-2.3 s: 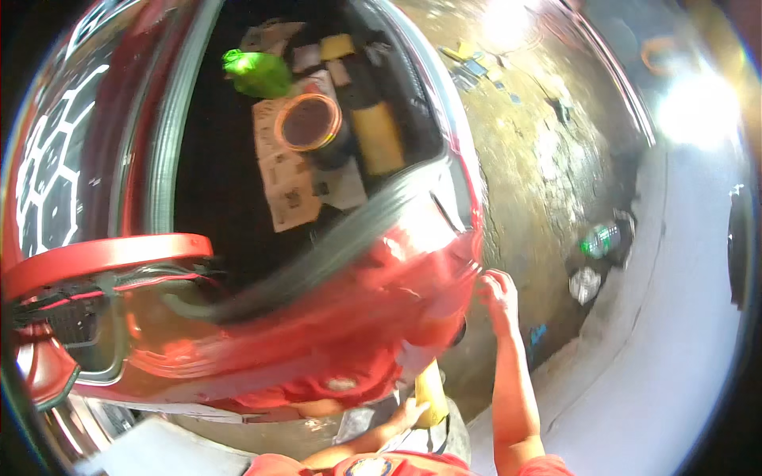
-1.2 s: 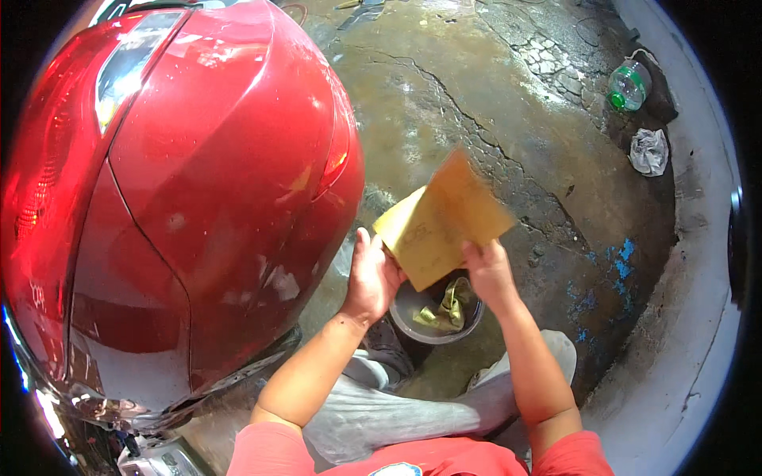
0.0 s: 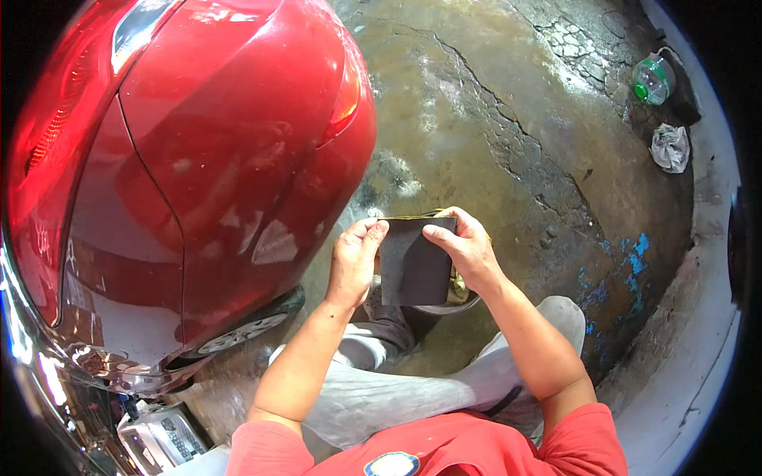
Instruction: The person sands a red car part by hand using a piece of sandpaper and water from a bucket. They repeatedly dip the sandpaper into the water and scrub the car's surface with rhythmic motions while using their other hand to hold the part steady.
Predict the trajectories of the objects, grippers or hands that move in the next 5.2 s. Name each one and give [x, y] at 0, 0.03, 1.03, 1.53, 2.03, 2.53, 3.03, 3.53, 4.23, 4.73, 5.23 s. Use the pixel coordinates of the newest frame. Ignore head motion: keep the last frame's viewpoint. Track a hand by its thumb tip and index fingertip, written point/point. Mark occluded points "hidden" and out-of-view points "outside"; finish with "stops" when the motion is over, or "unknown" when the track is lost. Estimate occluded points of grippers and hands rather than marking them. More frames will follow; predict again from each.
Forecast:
black sandpaper sheet with yellow backing: [416, 259] [416, 260] [357, 240] [377, 216] [399, 259] [395, 241] [390, 220] [408, 210] [436, 197] [418, 201] [419, 203]
black rectangular sanding block: hidden hidden hidden hidden hidden [423, 233] [449, 196] [425, 227] [447, 200] [432, 222] [428, 225]
left hand: [382, 223]/[391, 226] [382, 223]/[390, 226] [313, 208]/[317, 206] [328, 203]/[334, 194] [392, 247]/[374, 255] [428, 256]/[424, 249] [367, 207]/[371, 203] [383, 212]/[397, 203] [444, 252]/[433, 205] [373, 208]/[388, 211] [385, 211]/[397, 213]
right hand: [426, 228]/[429, 223] [426, 229]/[428, 223] [393, 244]/[395, 251] [413, 238]/[416, 255] [436, 253]/[442, 247] [426, 243]/[431, 233] [450, 203]/[453, 172] [407, 248]/[434, 198] [444, 205]/[442, 193] [411, 247]/[442, 190] [406, 251]/[436, 193]

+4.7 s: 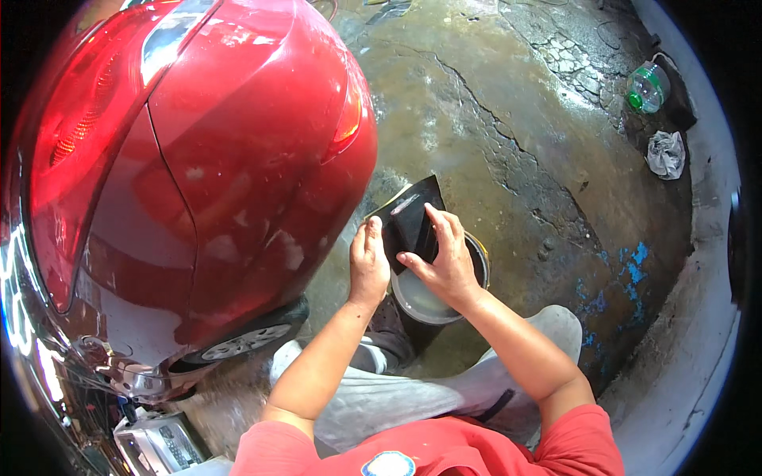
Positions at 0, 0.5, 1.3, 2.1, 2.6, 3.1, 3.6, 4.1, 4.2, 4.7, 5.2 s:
black sandpaper sheet with yellow backing: [408, 214] [410, 216] [402, 231] [460, 218] [467, 224] [510, 224] [339, 127] [291, 157] [317, 92] [302, 97] [307, 135]
black rectangular sanding block: [421, 233] [418, 236] [405, 232] [460, 218] [467, 224] [510, 224] [339, 127] [288, 158] [314, 92] [300, 98] [304, 136]
yellow-green cloth: hidden hidden hidden [455, 273] [439, 260] [439, 178] [205, 34] [268, 64] [270, 59] [265, 59] [275, 59]
left hand: [368, 220]/[382, 224] [378, 223]/[390, 225] [403, 241]/[402, 231] [446, 266]/[454, 263] [403, 243]/[406, 227] [441, 184]/[442, 161] [226, 40]/[233, 21] [249, 95]/[255, 55] [257, 95]/[273, 50] [245, 93]/[258, 55] [252, 88]/[263, 48]
right hand: [401, 257]/[431, 204] [397, 260]/[425, 207] [416, 260]/[420, 221] [460, 228]/[468, 207] [456, 234]/[460, 220] [511, 208]/[516, 202] [337, 134]/[358, 114] [281, 166]/[300, 135] [307, 114]/[326, 89] [288, 128]/[309, 99] [295, 157]/[309, 126]

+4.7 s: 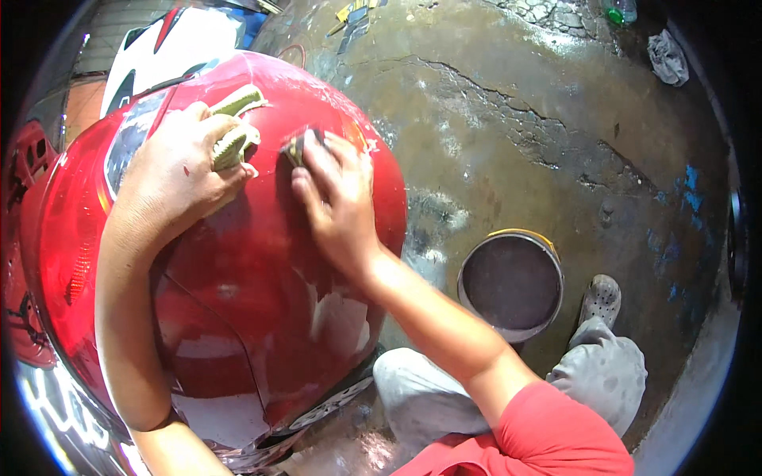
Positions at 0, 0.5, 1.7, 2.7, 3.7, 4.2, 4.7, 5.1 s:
black sandpaper sheet with yellow backing: [302, 149] [325, 187] [412, 132] [308, 119] [330, 95] [312, 162] [326, 125] [329, 107]
black rectangular sanding block: [300, 151] [322, 190] [412, 132] [308, 119] [330, 95] [310, 165] [326, 125] [319, 121]
yellow-green cloth: [236, 127] [245, 122] [238, 131] [246, 134] [257, 130] [235, 143] [249, 136] [247, 136]
left hand: [236, 170]/[233, 124] [242, 162]/[234, 115] [251, 166]/[230, 126] [246, 159]/[247, 110] [246, 158]/[242, 119] [244, 160]/[238, 120] [256, 156]/[248, 115] [255, 157]/[246, 116]
right hand: [302, 187]/[311, 148] [322, 214]/[322, 177] [396, 138]/[420, 118] [295, 154]/[306, 124] [314, 121]/[318, 100] [316, 176]/[317, 142] [335, 138]/[331, 111] [332, 125]/[328, 104]

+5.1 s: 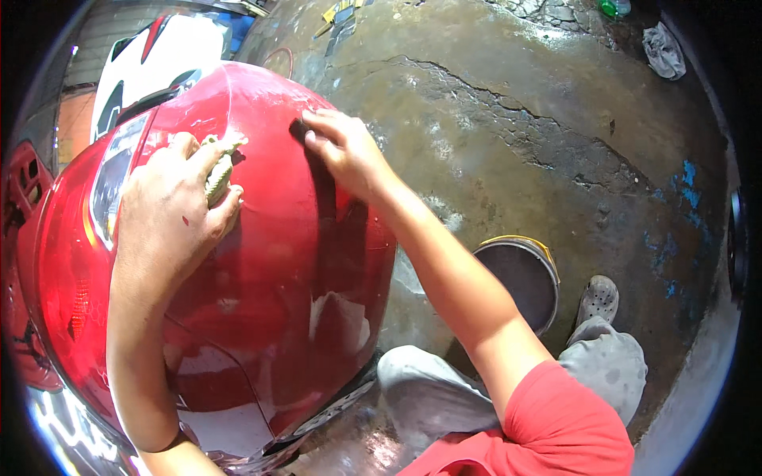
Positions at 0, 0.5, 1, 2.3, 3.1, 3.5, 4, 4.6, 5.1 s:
black sandpaper sheet with yellow backing: [302, 129] [284, 142] [272, 178] [301, 124] [296, 141] [297, 158] [276, 202] [290, 135] [279, 217]
black rectangular sanding block: [293, 145] [284, 142] [270, 181] [301, 124] [296, 141] [297, 158] hidden hidden [279, 217]
yellow-green cloth: [220, 173] [221, 172] [228, 171] [236, 165] [237, 164] [238, 162] [236, 163] [239, 167] [240, 170]
left hand: [231, 192]/[219, 151] [231, 189]/[221, 154] [231, 183]/[221, 162] [238, 177]/[226, 158] [239, 176]/[228, 156] [238, 181]/[227, 159] [230, 172]/[230, 148] stops
right hand: [307, 147]/[302, 125] [286, 171]/[288, 140] [277, 189]/[274, 162] [309, 147]/[308, 125] [296, 169]/[305, 140] [286, 167]/[305, 140] [284, 204]/[281, 168] [285, 169]/[285, 139] [285, 229]/[277, 195]

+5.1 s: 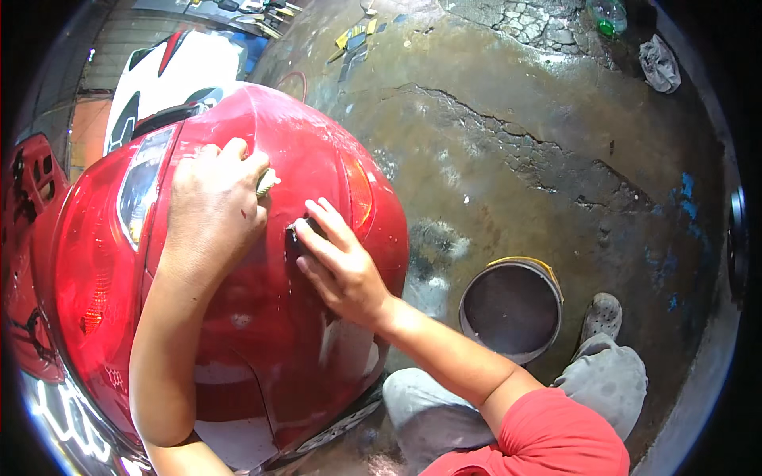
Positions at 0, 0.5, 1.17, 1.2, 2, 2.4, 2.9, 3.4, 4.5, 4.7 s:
black sandpaper sheet with yellow backing: [301, 231] hidden hidden hidden [444, 218] hidden hidden hidden [300, 241] [300, 242]
black rectangular sanding block: [301, 231] hidden hidden hidden [444, 218] hidden hidden hidden hidden hidden
yellow-green cloth: [267, 182] [274, 182] [280, 190] [280, 190] [264, 199] [285, 205] [291, 201] [262, 185] [273, 184] [271, 185]
left hand: [261, 184]/[254, 172] [275, 195]/[263, 172] [274, 188]/[268, 178] [275, 187]/[269, 177] [261, 205]/[259, 182] [276, 206]/[272, 190] [282, 197]/[278, 185] [255, 191]/[259, 168] [266, 190]/[269, 168] [264, 191]/[267, 168]
right hand: [306, 243]/[301, 210] [321, 190]/[322, 161] [307, 218]/[309, 187] [312, 191]/[315, 161] [439, 198]/[451, 182] [316, 209]/[321, 176] [302, 205]/[305, 176] [291, 248]/[287, 217] [314, 250]/[311, 219] [317, 245]/[319, 212]

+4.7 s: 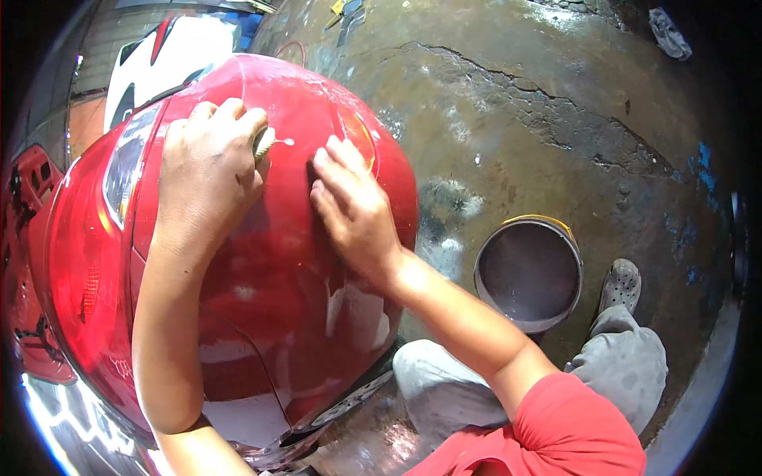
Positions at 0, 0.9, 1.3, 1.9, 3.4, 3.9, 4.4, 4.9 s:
black sandpaper sheet with yellow backing: [298, 201] [298, 207] [302, 154] [312, 89] [330, 173] [294, 139] [317, 90] [275, 167]
black rectangular sanding block: hidden hidden hidden [312, 89] [330, 173] [323, 131] [317, 90] [327, 85]
yellow-green cloth: [263, 143] [269, 141] [263, 141] [276, 137] [280, 143] [271, 142] [281, 131] [251, 125]
left hand: [256, 150]/[258, 125] [261, 145]/[259, 127] [258, 147]/[256, 128] [266, 141]/[261, 126] [278, 138]/[268, 129] [267, 138]/[263, 127] [267, 134]/[263, 118] [251, 129]/[250, 105]
right hand: [318, 204]/[319, 167] [304, 221]/[300, 186] [296, 182]/[295, 148] [302, 106]/[304, 95] [331, 182]/[329, 156] [303, 154]/[302, 128] [303, 113]/[304, 102] [289, 170]/[290, 138]

